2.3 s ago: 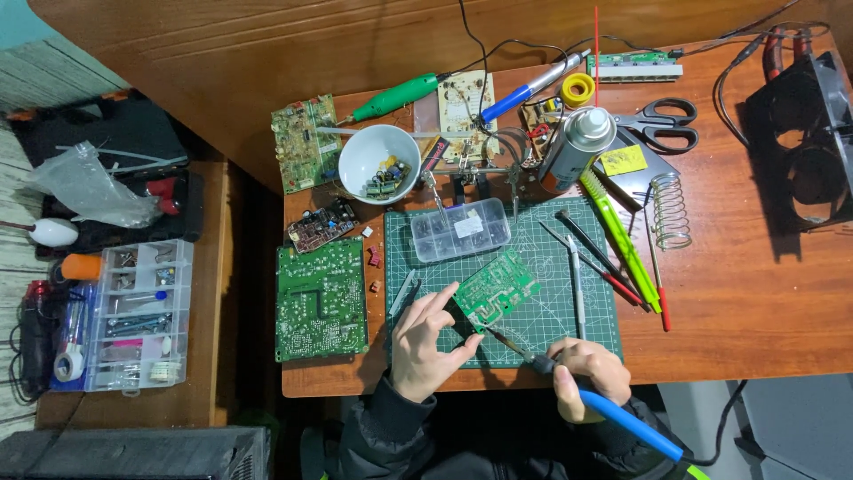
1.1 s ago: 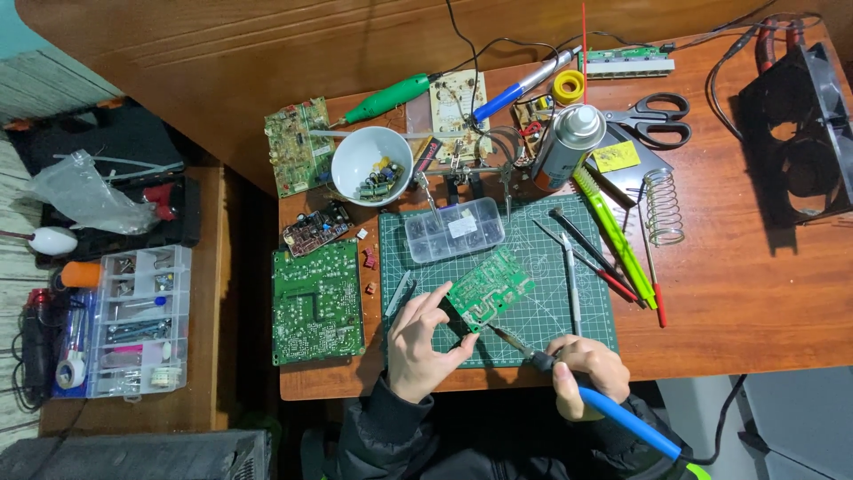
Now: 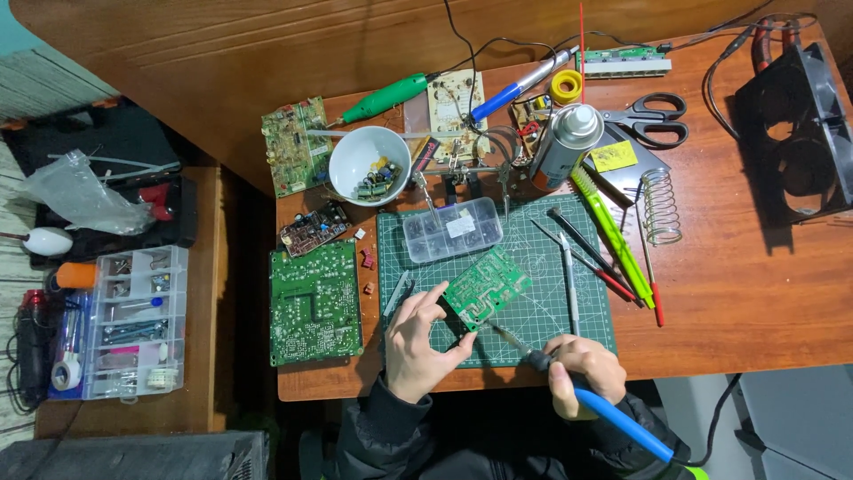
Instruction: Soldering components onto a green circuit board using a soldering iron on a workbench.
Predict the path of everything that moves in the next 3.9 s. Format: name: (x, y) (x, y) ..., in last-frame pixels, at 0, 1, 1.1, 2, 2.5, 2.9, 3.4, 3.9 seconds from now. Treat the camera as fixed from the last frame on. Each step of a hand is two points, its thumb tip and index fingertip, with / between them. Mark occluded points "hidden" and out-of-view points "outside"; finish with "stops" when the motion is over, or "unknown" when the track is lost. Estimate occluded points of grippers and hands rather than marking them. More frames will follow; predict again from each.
right hand: (555, 364)/(560, 376) (568, 352)/(568, 365) (566, 352)/(567, 366) (558, 351)/(563, 368) (555, 360)/(560, 374) (555, 359)/(560, 374) (557, 359)/(563, 374) (567, 354)/(572, 371)

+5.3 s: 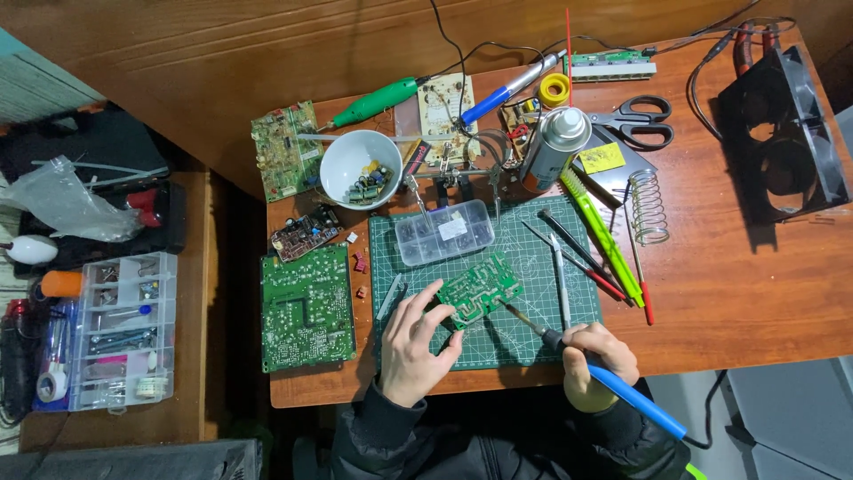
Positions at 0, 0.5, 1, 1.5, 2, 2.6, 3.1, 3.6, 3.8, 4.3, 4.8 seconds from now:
blue-handled soldering iron: (594, 371) (586, 365) (579, 369) (580, 375) (574, 373) (574, 372) (573, 372) stops
right hand: (571, 348)/(568, 347) (551, 339)/(559, 339) (542, 339)/(551, 347) (544, 341)/(551, 351) (536, 344)/(544, 347) (535, 343)/(544, 347) (535, 344)/(544, 345) (528, 347)/(539, 347) stops

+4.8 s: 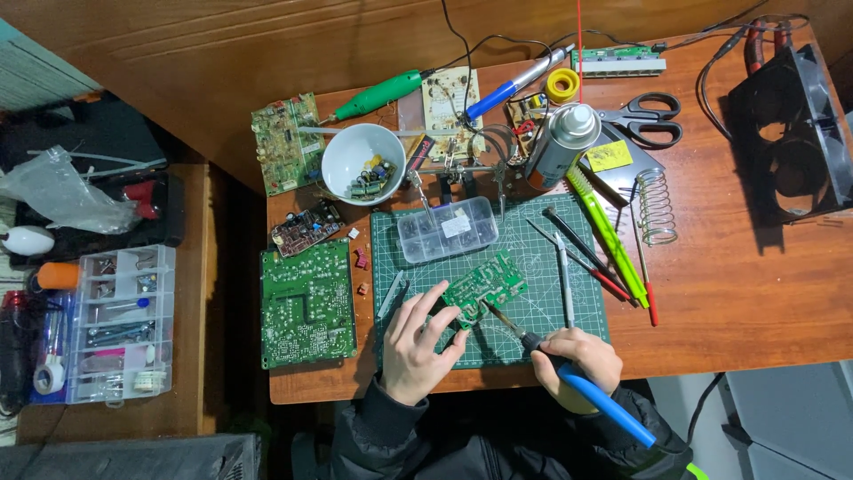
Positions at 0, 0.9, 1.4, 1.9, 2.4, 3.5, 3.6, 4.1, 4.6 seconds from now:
blue-handled soldering iron: (572, 377) (570, 377) (570, 373) (573, 374) (575, 372) (584, 373) (584, 372) (585, 372) (597, 372)
right hand: (530, 351)/(542, 349) (530, 349)/(541, 353) (530, 347)/(541, 348) (532, 347)/(543, 347) (534, 347)/(546, 345) (548, 342)/(557, 347) (548, 341)/(556, 348) (552, 340)/(557, 347) (564, 336)/(568, 345)

